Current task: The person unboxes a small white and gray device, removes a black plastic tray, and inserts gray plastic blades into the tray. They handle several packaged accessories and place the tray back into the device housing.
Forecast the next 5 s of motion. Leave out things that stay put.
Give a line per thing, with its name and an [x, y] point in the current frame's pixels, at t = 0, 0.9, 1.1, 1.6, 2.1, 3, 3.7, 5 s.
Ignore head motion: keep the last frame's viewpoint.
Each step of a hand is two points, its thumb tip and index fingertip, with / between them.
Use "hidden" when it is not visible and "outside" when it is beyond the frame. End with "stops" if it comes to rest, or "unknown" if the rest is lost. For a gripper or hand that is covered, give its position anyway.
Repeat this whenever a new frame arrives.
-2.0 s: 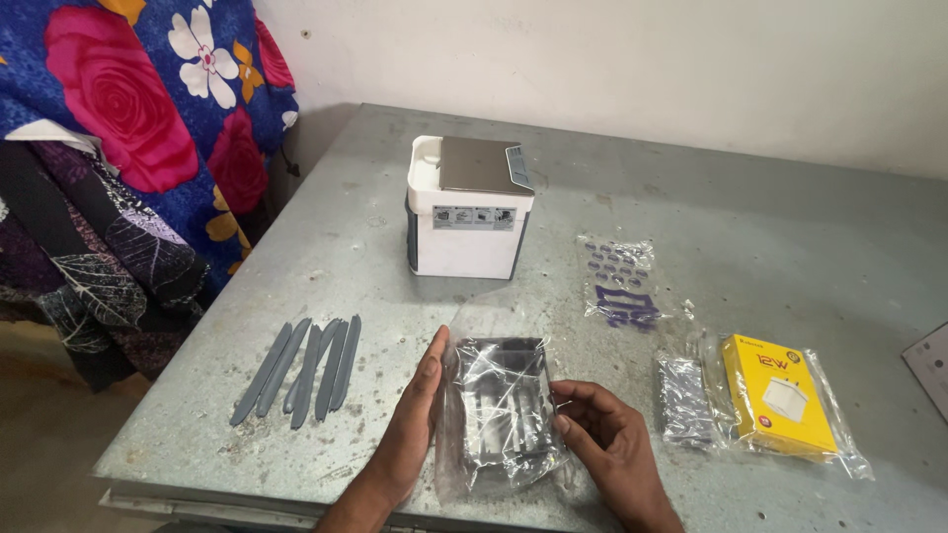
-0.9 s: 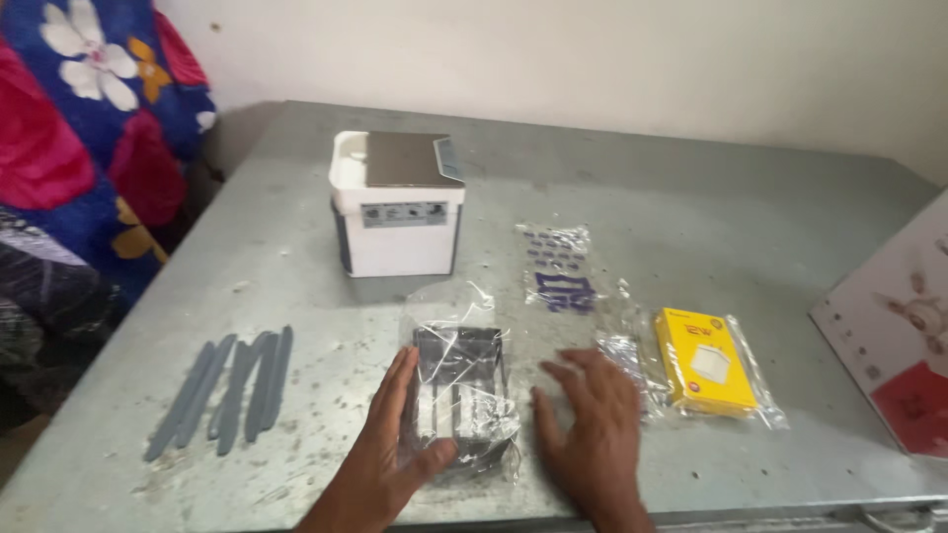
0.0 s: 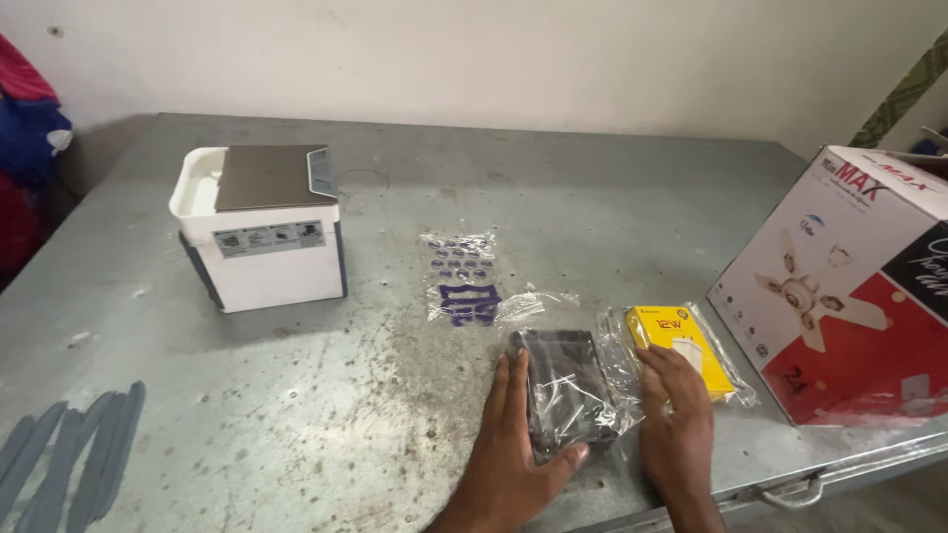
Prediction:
white and gray device housing: [264, 230] [264, 230] [264, 230] [264, 230] [261, 212] [255, 228] [251, 246] [233, 241]
black tray with gray frame: [200, 271] [200, 271] [200, 271] [200, 271] [196, 246] [195, 267] [158, 249] [151, 249]
black filter in clear bag: [566, 388] [574, 332] stops
yellow box in clear wrap: [680, 349] [663, 313] stops
left hand: [581, 453]/[514, 351] [329, 415]/[284, 335] [288, 360]/[228, 309] [252, 315]/[194, 257] [250, 313]/[206, 257] [256, 298]/[253, 302] [193, 261]/[206, 246] [202, 265]/[218, 251]
right hand: [638, 372]/[638, 348] [403, 427]/[412, 387] [317, 403]/[349, 336] [310, 303]/[353, 249] [319, 297]/[361, 243] [345, 267]/[370, 234] [346, 265]/[364, 256] [274, 315]/[232, 245]

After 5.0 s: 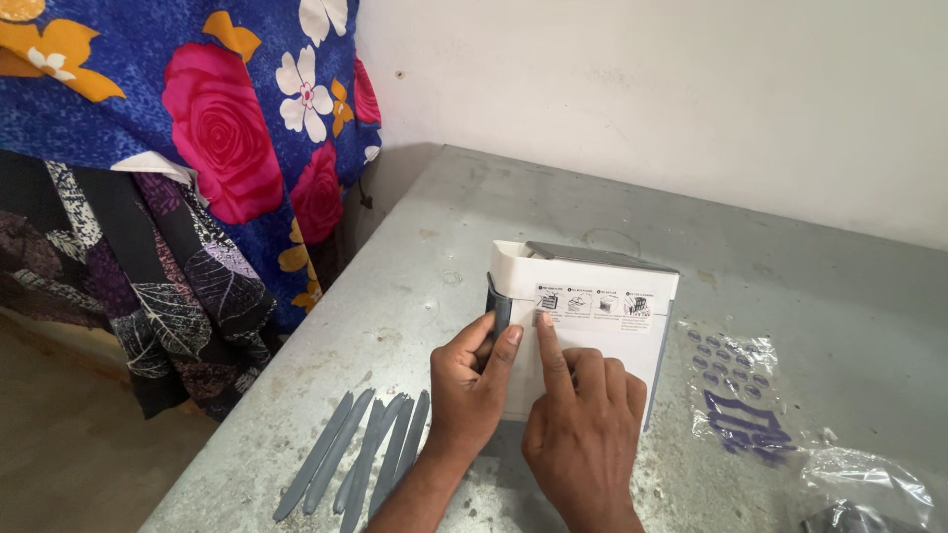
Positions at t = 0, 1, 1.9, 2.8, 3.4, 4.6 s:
black tray with gray frame: [498, 311] [586, 379] [589, 383] [566, 395] [573, 394] [577, 449]
left hand: [517, 331]/[522, 315] [553, 343]/[528, 284] [572, 332]/[576, 327] [570, 344]/[569, 332] stops
right hand: [560, 399]/[550, 319] [639, 364]/[654, 330] [593, 375]/[568, 368] [570, 376]/[560, 372] [530, 439]/[530, 410] [551, 516]/[544, 473]

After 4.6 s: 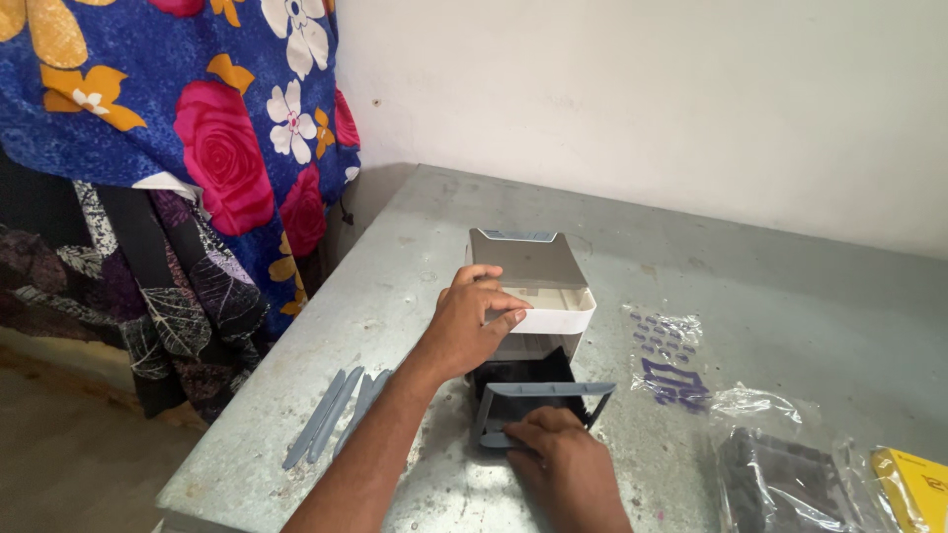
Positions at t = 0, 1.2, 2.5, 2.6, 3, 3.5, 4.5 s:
black tray with gray frame: [533, 403] [567, 423] [557, 399] [557, 400] [556, 411] [550, 425] [523, 430]
left hand: [521, 318]/[527, 309] [511, 414]/[515, 417] [493, 379]/[513, 391] [495, 382]/[515, 393] [495, 394]/[513, 385] [491, 417]/[509, 407] [460, 346]/[455, 313]
right hand: [515, 462]/[509, 428] [553, 482]/[554, 441] [606, 450]/[625, 413] [606, 448]/[625, 411] [600, 453]/[625, 414] [608, 445]/[618, 422] [599, 431]/[573, 419]

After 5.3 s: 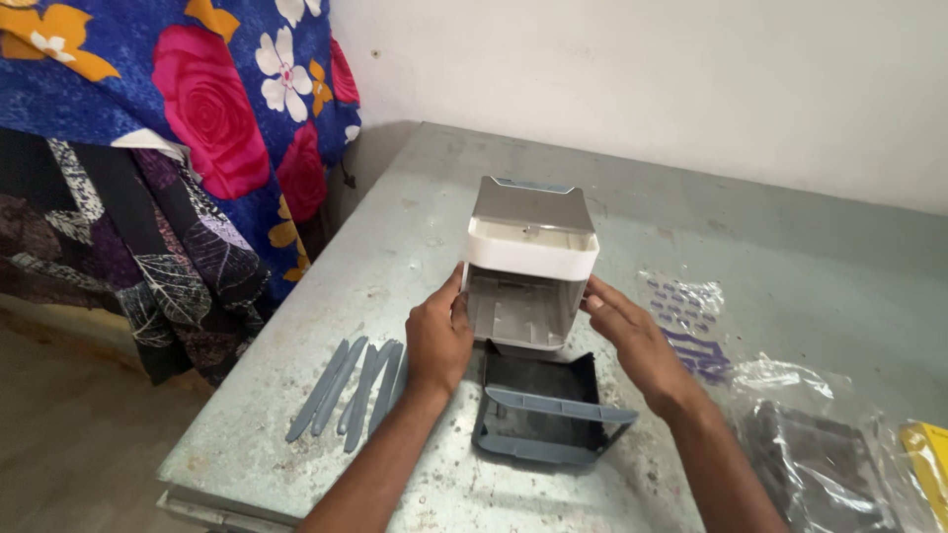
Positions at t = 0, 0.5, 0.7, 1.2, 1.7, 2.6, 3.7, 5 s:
white and gray device housing: [527, 266] [492, 216] [484, 208] [480, 208] [476, 216] stops
black tray with gray frame: [544, 409] [544, 409] [544, 409] [544, 409] [544, 409] [567, 385] [555, 387] [559, 378]
left hand: [462, 300]/[459, 264] [435, 236]/[435, 211] [427, 235]/[428, 214] [426, 247]/[425, 222] [484, 379]/[498, 337] [515, 361]/[520, 342] [490, 339]/[510, 361] [506, 376]/[525, 376]
right hand: [594, 299]/[584, 273] [559, 237]/[545, 220] [546, 232]/[530, 217] [542, 239]/[528, 226] [646, 322]/[620, 315] [601, 450]/[606, 418] [571, 446]/[634, 353] [585, 418]/[621, 348]

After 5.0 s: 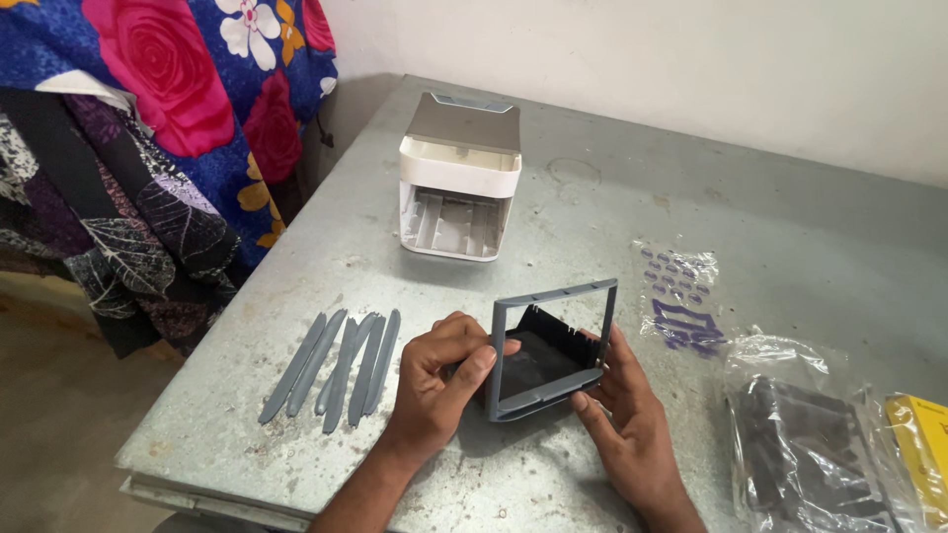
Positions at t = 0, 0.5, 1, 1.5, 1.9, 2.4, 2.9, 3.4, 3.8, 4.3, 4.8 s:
black tray with gray frame: [548, 355] [550, 356] [569, 343] [570, 364] [570, 366] [569, 365] [571, 348] [555, 348] [563, 344] [559, 342] [548, 342]
left hand: [493, 356]/[513, 355] [497, 356]/[517, 356] [480, 333]/[516, 328] [480, 319]/[518, 313] [483, 320]/[520, 314] [485, 321]/[520, 314] [489, 328]/[518, 318] [496, 349]/[509, 348] [505, 346]/[518, 334] [494, 337]/[507, 319] [459, 366]/[450, 330]
right hand: [575, 397]/[613, 324] [579, 396]/[615, 329] [599, 394]/[659, 332] [591, 415]/[652, 366] [588, 424]/[643, 376] [590, 422]/[642, 377] [615, 398]/[667, 345] [602, 390]/[639, 329] [606, 392]/[643, 329] [594, 391]/[629, 342] [601, 383]/[613, 349]

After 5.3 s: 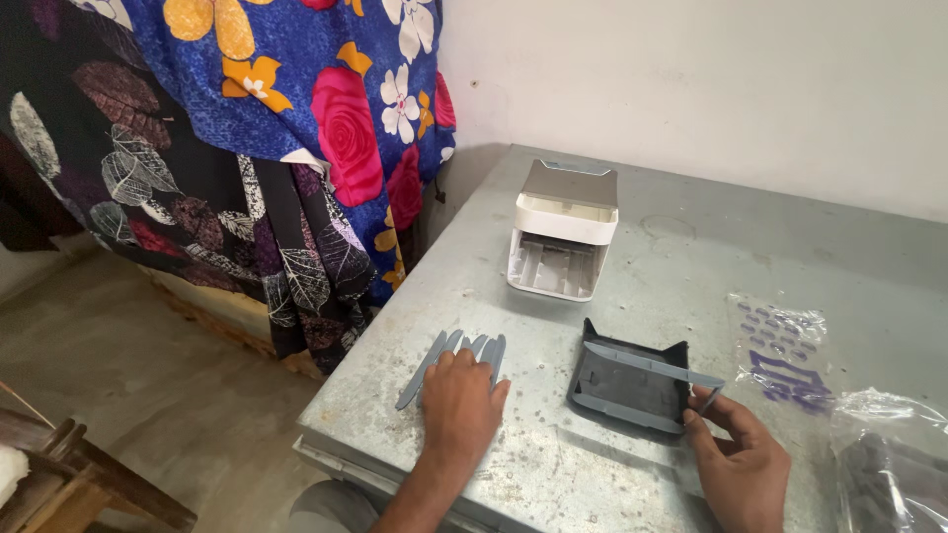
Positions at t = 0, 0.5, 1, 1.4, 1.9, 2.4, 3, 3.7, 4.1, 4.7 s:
gray plastic blade: hidden hidden hidden hidden hidden hidden [544, 373] [660, 436] stops
gray plastic blade: [498, 354] [498, 354] [498, 354] [517, 363] [538, 372] [526, 375] [517, 379] [507, 383] stops
left hand: [509, 388]/[483, 382] [503, 381]/[482, 379] [498, 393]/[494, 390] [522, 369]/[501, 338] [519, 379]/[524, 374] [507, 382]/[498, 383] [544, 356]/[538, 347] [605, 413]/[596, 400] [601, 412]/[600, 401] [607, 418]/[607, 409]
right hand: [690, 418]/[701, 393] [692, 420]/[701, 396] [692, 420]/[699, 398] [693, 419]/[698, 396] [693, 419]/[696, 397] [694, 420]/[698, 398] [696, 424]/[711, 401] [694, 474]/[689, 448] [700, 465]/[681, 473] [687, 462]/[676, 457]

